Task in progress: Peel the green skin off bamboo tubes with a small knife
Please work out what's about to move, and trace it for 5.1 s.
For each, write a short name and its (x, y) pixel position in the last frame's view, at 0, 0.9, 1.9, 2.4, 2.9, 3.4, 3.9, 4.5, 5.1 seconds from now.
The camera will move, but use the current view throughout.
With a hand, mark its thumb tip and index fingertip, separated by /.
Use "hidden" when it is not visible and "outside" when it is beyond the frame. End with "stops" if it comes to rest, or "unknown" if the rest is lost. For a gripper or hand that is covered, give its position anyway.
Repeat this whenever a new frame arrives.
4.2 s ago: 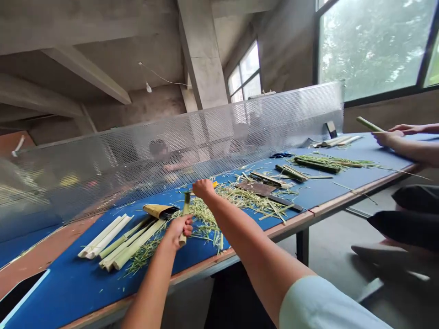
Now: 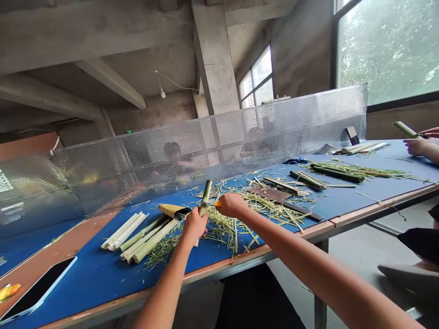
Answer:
pale green bamboo tube: (203, 207) (209, 211) (200, 215) (203, 214) (198, 219) (204, 219) (198, 221) (198, 219) (199, 224)
small orange-handled knife: (217, 205) (224, 188) (215, 207) (218, 200) (231, 187) (223, 193) (241, 184) (217, 208) (216, 203)
left hand: (207, 212)/(205, 214) (213, 213)/(211, 218) (208, 218)/(205, 222) (209, 216)/(206, 221) (205, 219)/(203, 223) (209, 221)/(207, 225) (205, 225)/(202, 230) (206, 218)/(201, 225) (206, 227)/(202, 232)
right hand: (217, 206)/(223, 206) (228, 192)/(229, 192) (219, 209)/(222, 209) (220, 202)/(223, 201) (234, 185)/(238, 186) (225, 197)/(227, 197) (235, 191)/(238, 192) (221, 211)/(223, 210) (224, 197)/(226, 198)

